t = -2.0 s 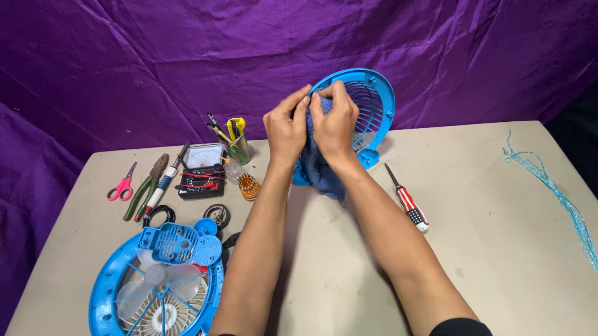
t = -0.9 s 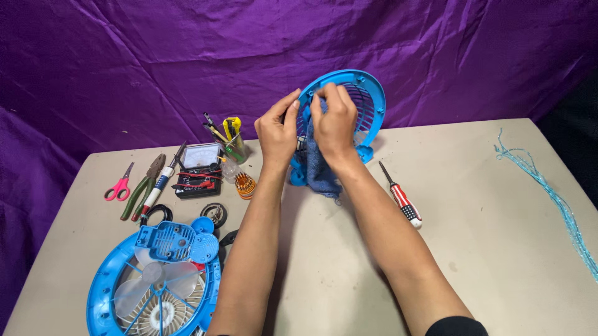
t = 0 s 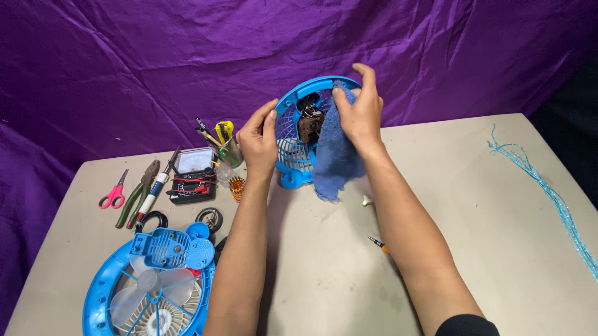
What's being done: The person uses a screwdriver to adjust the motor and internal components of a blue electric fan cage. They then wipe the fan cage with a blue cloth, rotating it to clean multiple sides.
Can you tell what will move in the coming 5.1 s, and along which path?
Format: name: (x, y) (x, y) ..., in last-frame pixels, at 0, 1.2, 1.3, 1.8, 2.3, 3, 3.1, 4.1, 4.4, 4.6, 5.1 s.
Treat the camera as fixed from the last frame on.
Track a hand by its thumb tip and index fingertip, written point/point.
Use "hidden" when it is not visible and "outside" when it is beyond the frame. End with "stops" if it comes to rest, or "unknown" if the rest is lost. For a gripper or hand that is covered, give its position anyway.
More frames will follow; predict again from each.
blue fan cage with motor: (313, 129) (326, 129) (325, 132) (325, 131) (321, 132) (324, 132) (323, 131) (324, 134) (322, 132) (323, 134) (327, 134)
blue cloth: (335, 151) (320, 159) (318, 162) (321, 163) (331, 163) (337, 163) (332, 159) (346, 179) (343, 181) (343, 181) (343, 188)
left hand: (273, 112)/(274, 101) (311, 90)/(313, 80) (312, 91)/(315, 81) (312, 91)/(314, 81) (311, 91)/(314, 82) (312, 92)/(314, 83) (313, 92)/(316, 83) (308, 91)/(309, 81) stops
right hand: (338, 90)/(352, 73) (328, 103)/(334, 98) (331, 108)/(337, 104) (334, 104)/(340, 100) (349, 102)/(355, 99) (363, 108)/(368, 108) (355, 104)/(360, 103) (365, 128)/(370, 125) (361, 130)/(365, 128) (363, 129)/(369, 128) (351, 153)/(355, 148)

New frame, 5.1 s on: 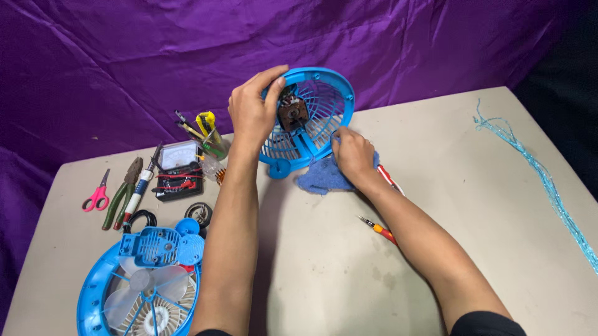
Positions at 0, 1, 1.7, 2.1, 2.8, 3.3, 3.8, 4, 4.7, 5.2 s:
blue fan cage with motor: (305, 119) (304, 119) (302, 120) (305, 120) (302, 115) (298, 105) stops
left hand: (281, 77)/(282, 65) (269, 97)/(270, 84) (270, 100)/(272, 89) (273, 101)/(274, 90) (265, 91)/(266, 80) (257, 73)/(259, 66) (261, 75)/(263, 68) (262, 75)/(262, 68) (266, 73)/(267, 66) (270, 73)/(271, 66)
right hand: (333, 137)/(337, 133) (347, 147)/(344, 140) (335, 144)/(344, 139) (334, 150)/(334, 135) (347, 147)/(347, 139) (344, 136)/(339, 125) (348, 144)/(336, 124) (347, 136)/(341, 121) (345, 135)/(343, 124) (332, 140)/(345, 140)

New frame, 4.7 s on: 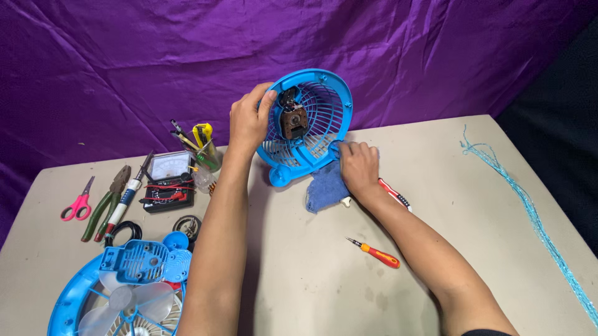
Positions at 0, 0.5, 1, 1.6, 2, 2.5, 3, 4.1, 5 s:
blue fan cage with motor: (303, 124) (303, 126) (306, 126) (305, 128) (297, 129) (294, 127) (292, 127) (290, 128) (290, 132)
blue cloth: (327, 186) (320, 188) (323, 193) (329, 197) (309, 214) (296, 220) (297, 218) (303, 220) (295, 224)
left hand: (273, 91)/(273, 84) (277, 91)/(277, 85) (278, 93)/(278, 86) (278, 95)/(279, 87) (260, 103)/(255, 89) (253, 111)/(254, 101) (254, 114)/(254, 104) (245, 122)/(246, 112) (253, 122)/(253, 112)
right hand: (343, 154)/(341, 143) (330, 158)/(342, 159) (338, 160)/(332, 151) (340, 164)/(345, 169) (300, 190)/(303, 178) (289, 205)/(278, 196) (281, 188)/(289, 180) (297, 185)/(295, 176) (283, 187)/(289, 186)

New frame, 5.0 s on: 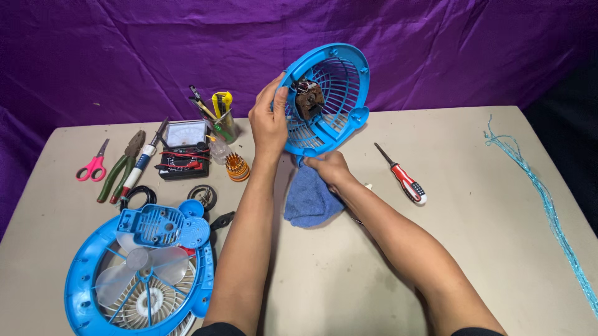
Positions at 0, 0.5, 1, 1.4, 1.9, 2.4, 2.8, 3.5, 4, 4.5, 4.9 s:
blue fan cage with motor: (321, 101) (323, 99) (322, 95) (313, 98) (312, 95) (310, 97) stops
blue cloth: (311, 198) (317, 203) (310, 201) (306, 208) (301, 202) (302, 209) (313, 212) (312, 204) (311, 207) (312, 207) (306, 211)
left hand: (284, 86)/(284, 75) (279, 86)/(280, 74) (276, 85)/(277, 75) (255, 85)/(262, 80) (253, 86)/(259, 79) (254, 94)/(247, 73) (249, 93)/(243, 73) (245, 89)/(238, 71) (248, 92)/(243, 75) stops
right hand: (303, 159)/(308, 159) (315, 163)/(315, 159) (305, 162)/(314, 157) (306, 169)/(304, 158) (301, 157)/(304, 153) (305, 172)/(301, 157) (312, 172)/(309, 163) (308, 161)/(316, 157) (311, 167)/(305, 150) (315, 159)/(314, 153) (310, 166)/(314, 158)

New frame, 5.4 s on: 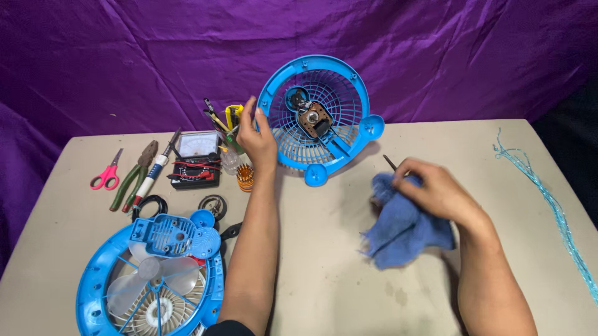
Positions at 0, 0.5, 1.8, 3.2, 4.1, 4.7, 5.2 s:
blue fan cage with motor: (313, 116) (311, 113) (332, 132) (340, 132) (356, 140) (358, 144) (360, 143)
blue cloth: (405, 224) (364, 210) (380, 191) (380, 216) (398, 229) (393, 231) (389, 230)
left hand: (258, 109)/(253, 98) (255, 107)/(255, 99) (279, 110)/(277, 97) (370, 138)/(327, 121) (340, 134)/(349, 132) (352, 152)/(352, 137) (353, 183)/(355, 158)
right hand: (395, 184)/(395, 180) (349, 162)/(349, 159) (379, 166)/(389, 151) (372, 199)/(393, 177) (376, 191)/(394, 143) (370, 193)/(396, 148) (365, 192)/(395, 149)

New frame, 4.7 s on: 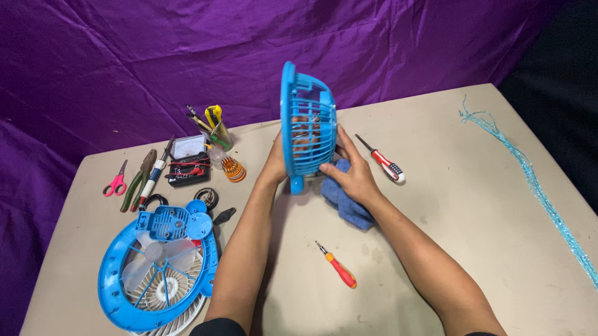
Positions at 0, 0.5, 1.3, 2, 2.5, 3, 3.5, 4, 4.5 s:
blue fan cage with motor: (307, 125) (309, 124) (281, 119) (272, 121) (283, 119) (287, 119) (294, 121) stops
blue cloth: (345, 198) (343, 198) (330, 190) (310, 146) (314, 158) (321, 159) (335, 165) (333, 148) (332, 161)
left hand: (305, 133)/(307, 121) (308, 161)/(312, 139) (255, 134)/(283, 128) (245, 133)/(271, 120) (260, 138)/(288, 128) (264, 143)/(290, 135) (264, 148)/(292, 138) (268, 150)/(292, 140) (275, 155)/(293, 146)
right hand: (320, 166)/(339, 124) (318, 167)/(340, 125) (310, 168)/(314, 136) (304, 143)/(302, 133) (318, 107)/(319, 100) (318, 118)/(320, 113) (326, 132)/(325, 127) (333, 125)/(326, 115) (335, 114)/(338, 105)

